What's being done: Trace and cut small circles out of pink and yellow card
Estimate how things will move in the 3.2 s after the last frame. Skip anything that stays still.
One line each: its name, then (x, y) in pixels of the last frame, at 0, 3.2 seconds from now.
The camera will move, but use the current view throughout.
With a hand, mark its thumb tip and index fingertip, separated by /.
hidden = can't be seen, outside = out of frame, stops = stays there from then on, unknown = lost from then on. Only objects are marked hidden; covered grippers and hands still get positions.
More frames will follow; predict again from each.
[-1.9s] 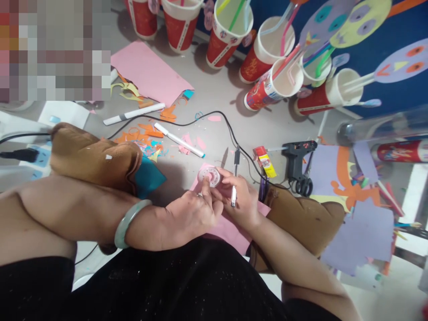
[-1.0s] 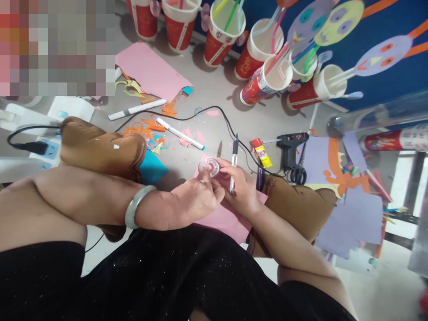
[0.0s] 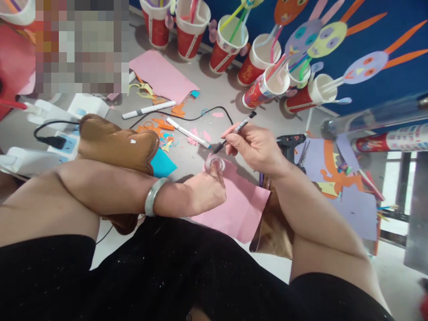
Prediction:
black and white pen: (233, 133) (252, 147)
right hand: (226, 134)/(221, 141) (245, 145)/(241, 151)

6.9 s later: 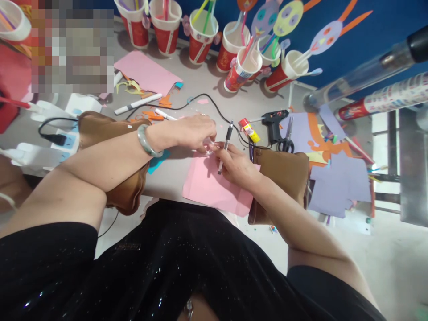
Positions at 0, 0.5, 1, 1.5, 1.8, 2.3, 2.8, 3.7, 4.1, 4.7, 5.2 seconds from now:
black and white pen: (225, 150) (215, 185) (189, 169) (190, 160) (190, 161) (191, 162) (193, 167) (192, 161) (193, 162) (195, 167) (207, 176)
left hand: (205, 148)/(206, 147) (203, 150)/(207, 145) (202, 148)/(210, 141) stops
right hand: (222, 160)/(206, 146) (210, 193)/(200, 180) (191, 169)/(186, 163) (194, 160)/(188, 154) (195, 160)/(189, 157) (195, 161)/(190, 157) (194, 167)/(190, 163) (194, 161)/(190, 157) (193, 161)/(190, 157) (192, 164)/(193, 168) (203, 174)/(201, 173)

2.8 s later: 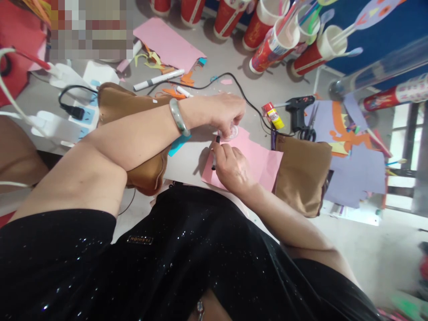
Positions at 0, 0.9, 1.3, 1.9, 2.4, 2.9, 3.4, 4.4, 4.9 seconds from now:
black and white pen: (215, 152) (214, 146) (215, 147) (217, 151) (230, 162) (253, 157) (270, 139) (232, 162) (216, 150)
right hand: (218, 151)/(211, 148) (217, 145)/(211, 142) (216, 146)/(212, 142) (216, 148)/(214, 153) (225, 160)/(222, 159) (243, 154)/(238, 155) (259, 136)/(251, 139) (231, 159)/(222, 156) (221, 146)/(213, 145)

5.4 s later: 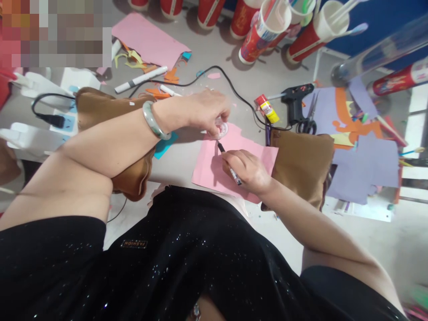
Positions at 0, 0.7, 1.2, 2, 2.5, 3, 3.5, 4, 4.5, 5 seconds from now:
black and white pen: (229, 163) (248, 147) (223, 163) (217, 174) (250, 118) (307, 104) (374, 104) (293, 79) (311, 82) hidden
small clear round plastic lid: (221, 128) (221, 130) (221, 129) (221, 129) (219, 127) (272, 93) (318, 103) (268, 80) (274, 92) (308, 105)
left hand: (215, 131)/(221, 125) (216, 132)/(219, 127) (218, 132)/(220, 126) (215, 131)/(221, 124) (216, 133)/(224, 122) (220, 93)/(237, 87) (238, 129)/(227, 132) (230, 177)/(227, 165) (228, 174)/(224, 164) (228, 172)/(222, 163)
right hand: (225, 160)/(220, 160) (239, 144)/(234, 142) (222, 160)/(211, 156) (217, 175)/(207, 174) (220, 138)/(231, 121) (255, 111)/(288, 94) (298, 120)/(337, 109) (262, 82)/(278, 69) (264, 104)/(286, 88) unknown

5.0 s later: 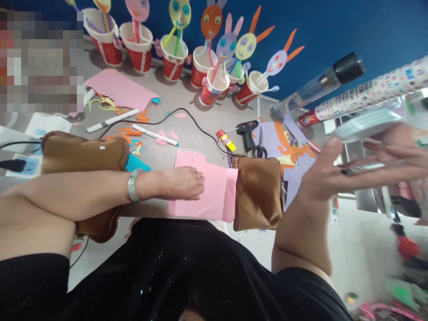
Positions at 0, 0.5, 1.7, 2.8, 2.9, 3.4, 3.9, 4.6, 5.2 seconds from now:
black and white pen: hidden hidden (251, 142) (240, 132) (238, 132) (227, 141) (242, 135) (229, 152) (316, 152)
small clear round plastic lid: (254, 138) (276, 144) stops
yellow glue stick: (228, 143) (228, 143) (227, 146) (229, 139) (225, 141) (211, 151) (230, 143) (218, 159) (283, 163)
red glue stick cap: (220, 134) (220, 134) (219, 135) (212, 149) (207, 149) (198, 153) (209, 144) (206, 156) hidden
left hand: (199, 197)/(194, 188) (198, 188)/(195, 187) (195, 180)/(195, 184) (198, 185)/(200, 185) (198, 185)/(201, 185) (199, 185)/(203, 182) (219, 187)/(215, 173) (209, 158)/(207, 158) (211, 157)/(203, 164)

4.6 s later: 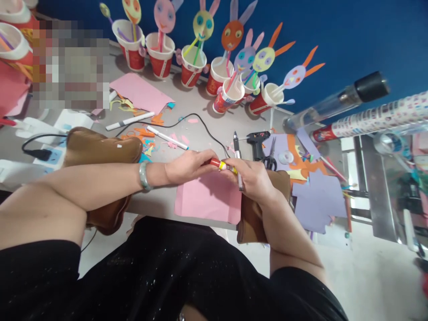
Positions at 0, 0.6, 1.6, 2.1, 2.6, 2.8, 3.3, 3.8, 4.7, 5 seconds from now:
black and white pen: (238, 161) (328, 171) (307, 162) (230, 160) (228, 150) (232, 148) (215, 160) (234, 147) (231, 144) (229, 145)
yellow glue stick: (226, 167) (292, 178) (287, 166) (281, 167) stops
red glue stick cap: (215, 163) hidden (208, 192) (208, 164) (209, 159) (220, 159) (209, 174) (216, 158) (212, 153) (211, 154)
left hand: (217, 166)/(215, 164) (219, 165)/(211, 170) (206, 194)/(204, 192) (205, 166)/(208, 165) (202, 162)/(208, 155) (204, 170)/(208, 168) (200, 192)/(198, 203) (196, 182)/(203, 186) (193, 183)/(205, 182) (193, 184)/(205, 182)
right hand: (220, 173)/(220, 165) (275, 175)/(287, 168) (282, 160)/(294, 165) (212, 173)/(215, 171) (207, 161)/(218, 160) (211, 159)/(222, 156) (209, 178)/(208, 173) (213, 163)/(221, 157) (211, 158)/(221, 152) (210, 159)/(219, 154)

